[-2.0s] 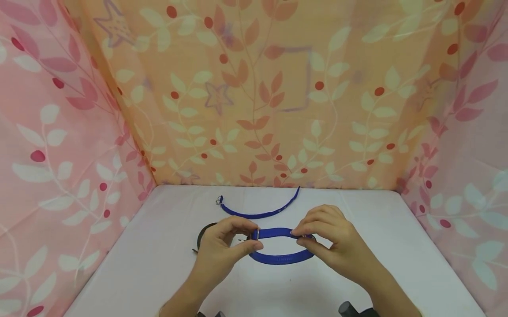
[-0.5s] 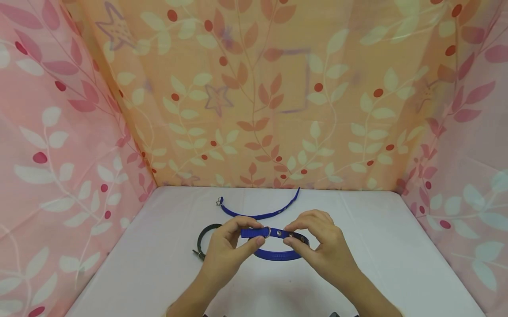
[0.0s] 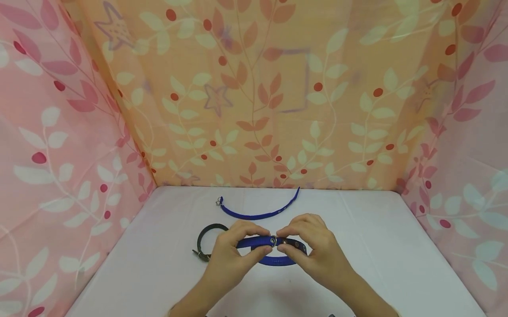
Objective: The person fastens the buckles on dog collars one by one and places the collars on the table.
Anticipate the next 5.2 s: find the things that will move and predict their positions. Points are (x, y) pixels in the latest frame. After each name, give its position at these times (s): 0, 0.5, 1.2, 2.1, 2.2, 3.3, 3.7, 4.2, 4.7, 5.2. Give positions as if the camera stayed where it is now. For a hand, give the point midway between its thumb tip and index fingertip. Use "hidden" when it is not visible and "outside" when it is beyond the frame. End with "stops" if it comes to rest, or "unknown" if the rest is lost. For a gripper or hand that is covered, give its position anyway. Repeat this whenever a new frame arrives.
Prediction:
blue dog collar: (272, 248) (273, 250) (280, 261) (267, 257) (268, 256) (270, 250) (274, 249) (277, 254) (276, 263) (271, 262)
left hand: (269, 242) (268, 241) (263, 238) (258, 231) (257, 227) (278, 250) (275, 243) (277, 248) (278, 248) (274, 244)
right hand: (277, 244) (273, 247) (283, 249) (276, 252) (276, 250) (279, 243) (283, 235) (283, 236) (287, 241) (292, 247)

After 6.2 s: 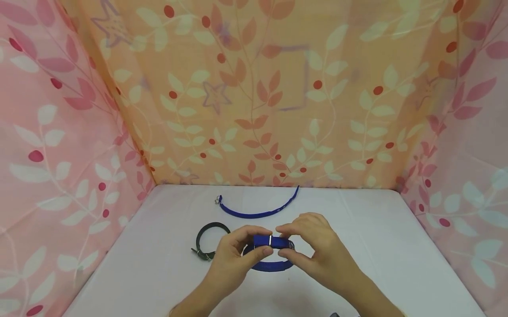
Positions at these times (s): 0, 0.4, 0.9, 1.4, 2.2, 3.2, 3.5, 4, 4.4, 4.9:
blue dog collar: (270, 252) (273, 252) (277, 246) (271, 247) (270, 250) (265, 255) (265, 256) (262, 254) (264, 257) (262, 245)
left hand: (270, 243) (263, 238) (259, 231) (269, 241) (268, 239) (270, 243) (268, 243) (266, 239) (270, 242) (255, 230)

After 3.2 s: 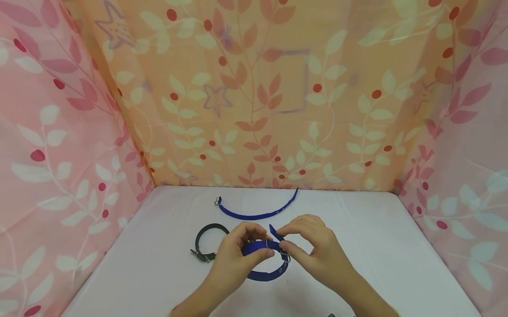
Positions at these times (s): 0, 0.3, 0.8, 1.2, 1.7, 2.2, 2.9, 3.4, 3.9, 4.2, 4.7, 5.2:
blue dog collar: (265, 255) (265, 256) (262, 254) (264, 257) (262, 245) (264, 233) (268, 226) (272, 223) stops
left hand: (270, 244) (268, 243) (265, 240) (270, 243) (255, 231) (249, 226) (242, 225) (243, 225) (253, 223) (253, 224) (254, 224) (257, 224)
right hand: (279, 241) (283, 238) (281, 240) (281, 246) (282, 241) (287, 240) (293, 229) (299, 226) (300, 229) (299, 233) (297, 222) (291, 221)

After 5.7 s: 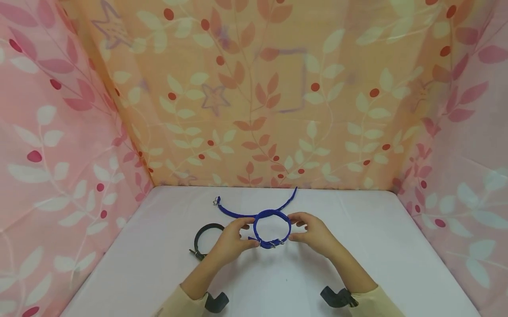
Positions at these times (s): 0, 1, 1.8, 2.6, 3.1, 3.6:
blue dog collar: (271, 229) (271, 241) stops
left hand: (257, 232) (256, 244) (256, 245) (254, 230) (231, 213) (211, 203)
right hand: (286, 228) (285, 238) (286, 240) (294, 220) (300, 204) (299, 193)

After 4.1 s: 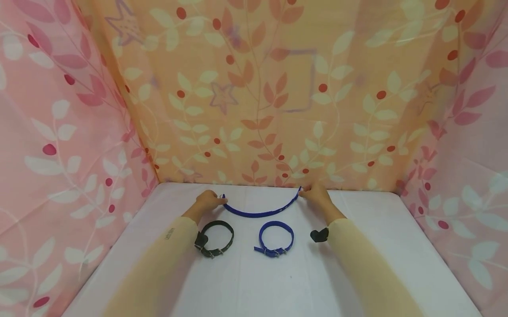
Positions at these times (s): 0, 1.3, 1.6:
left hand: (219, 200) (217, 190) (219, 178)
right hand: (302, 194) (292, 188) (300, 182)

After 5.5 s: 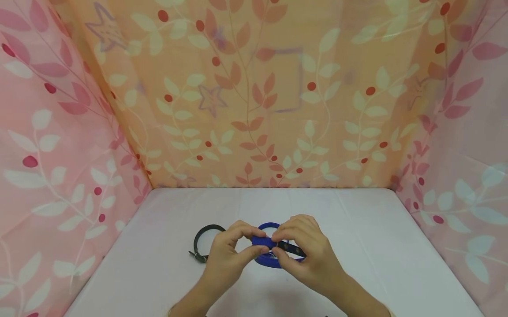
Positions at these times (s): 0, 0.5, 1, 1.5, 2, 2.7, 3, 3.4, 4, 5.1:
blue dog collar: (276, 252) (274, 252) (274, 252) (272, 261) (268, 259) (264, 262) (267, 260) (267, 255) (266, 248) (271, 251)
left hand: (266, 243) (255, 236) (260, 235) (272, 246) (268, 243) (268, 245) (269, 244) (259, 237) (250, 232) (274, 249)
right hand: (272, 247) (278, 245) (273, 246) (283, 237) (292, 239) (273, 246) (274, 240) (277, 245) (279, 246) (278, 242)

